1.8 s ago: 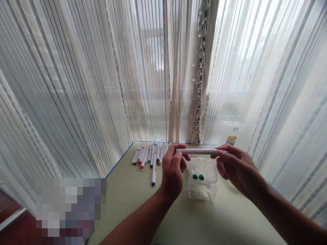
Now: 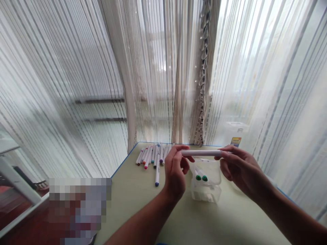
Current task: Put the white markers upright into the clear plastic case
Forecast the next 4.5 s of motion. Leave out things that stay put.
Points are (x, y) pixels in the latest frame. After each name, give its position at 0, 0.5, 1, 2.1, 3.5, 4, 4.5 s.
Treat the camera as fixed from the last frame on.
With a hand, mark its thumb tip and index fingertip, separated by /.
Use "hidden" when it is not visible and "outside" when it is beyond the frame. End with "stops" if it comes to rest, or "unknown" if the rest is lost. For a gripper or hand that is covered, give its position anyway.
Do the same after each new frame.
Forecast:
left hand: (181, 151)/(189, 150) (187, 151)/(190, 150) (188, 152)/(189, 151) (188, 155)/(190, 152) (186, 156)/(190, 153) (187, 155)/(190, 153) (189, 151)/(188, 151)

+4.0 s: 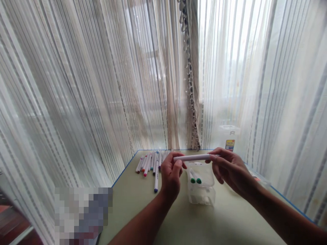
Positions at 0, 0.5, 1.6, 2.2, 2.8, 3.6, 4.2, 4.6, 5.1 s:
left hand: (181, 159)/(183, 157) (182, 155)/(182, 156) (176, 155)/(181, 155) (179, 154)/(181, 154) (183, 157)/(183, 155) (182, 157)/(182, 155) (188, 156)/(183, 158) (179, 153)/(185, 155) (177, 151)/(182, 153)

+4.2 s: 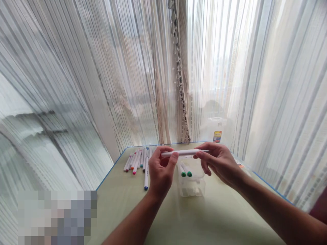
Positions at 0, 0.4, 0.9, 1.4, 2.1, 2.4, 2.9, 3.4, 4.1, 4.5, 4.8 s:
left hand: (178, 152)/(174, 154) (168, 149)/(175, 151) (167, 148)/(172, 149) (166, 148)/(172, 149) (178, 152)/(175, 153) (178, 151)/(176, 151) (181, 155)/(177, 151) (178, 153)/(176, 153) (169, 152)/(176, 150) (166, 152)/(175, 150) (166, 153)/(174, 150)
right hand: (197, 153)/(196, 153) (199, 147)/(198, 151) (201, 146)/(199, 148) (202, 147)/(199, 148) (200, 148)/(200, 150) (199, 150)/(197, 148) (200, 147)/(199, 150) (198, 150)/(198, 151) (200, 147)/(199, 151) (201, 146)/(200, 147) (201, 145)/(200, 148)

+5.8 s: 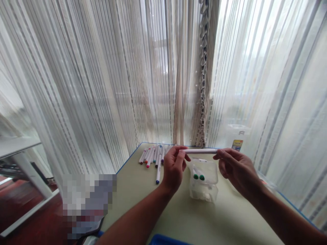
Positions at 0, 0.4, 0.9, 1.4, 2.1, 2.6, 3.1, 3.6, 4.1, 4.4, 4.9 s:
white marker with gray and red ends: (201, 151) (200, 153) (200, 153) (202, 154) (202, 153) (202, 152) (202, 149) (202, 148) (202, 148) (209, 148) (212, 151)
left hand: (184, 150)/(187, 150) (188, 151)/(187, 151) (187, 150)/(187, 150) (189, 150)/(189, 151) (182, 150)/(189, 151) (186, 149)/(190, 153) (186, 149)/(188, 149) (186, 149)/(186, 148) (187, 148)/(185, 146) (198, 156)/(194, 150) (206, 162)/(203, 154)
right hand: (217, 151)/(216, 157) (217, 152)/(216, 157) (216, 153)/(215, 158) (216, 152)/(217, 157) (219, 149)/(221, 158) (220, 148)/(217, 153) (222, 147)/(221, 152) (221, 150)/(220, 150) (221, 149)/(221, 149) (225, 144)/(226, 148) (220, 146)/(224, 149)

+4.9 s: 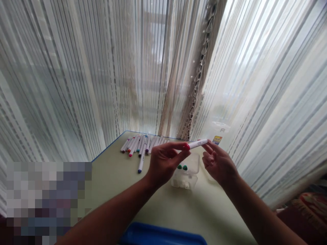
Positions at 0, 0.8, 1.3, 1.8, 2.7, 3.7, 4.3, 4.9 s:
white marker with gray and red ends: (197, 144) (194, 141) (193, 141) (194, 142) (194, 143) (177, 138) (169, 154) (183, 157)
left hand: (191, 153)/(189, 145) (185, 147)/(181, 143) (182, 145)/(179, 141) (185, 147)/(181, 143) (187, 149)/(184, 144) (169, 142)/(169, 140) (170, 143)/(171, 141) (175, 143)/(174, 142)
right hand: (205, 139)/(208, 143) (209, 138)/(211, 141) (209, 139)/(211, 142) (206, 140)/(207, 142) (205, 141)/(206, 143) (204, 146)/(205, 144) (195, 161)/(197, 159) (186, 169)/(186, 160)

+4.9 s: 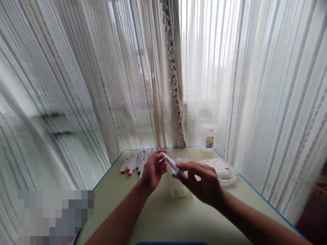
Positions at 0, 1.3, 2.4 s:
white marker with gray and red ends: (173, 165) (176, 166) (182, 170)
right hand: (177, 176)/(174, 168) (182, 177)/(178, 173) (185, 175)/(189, 176)

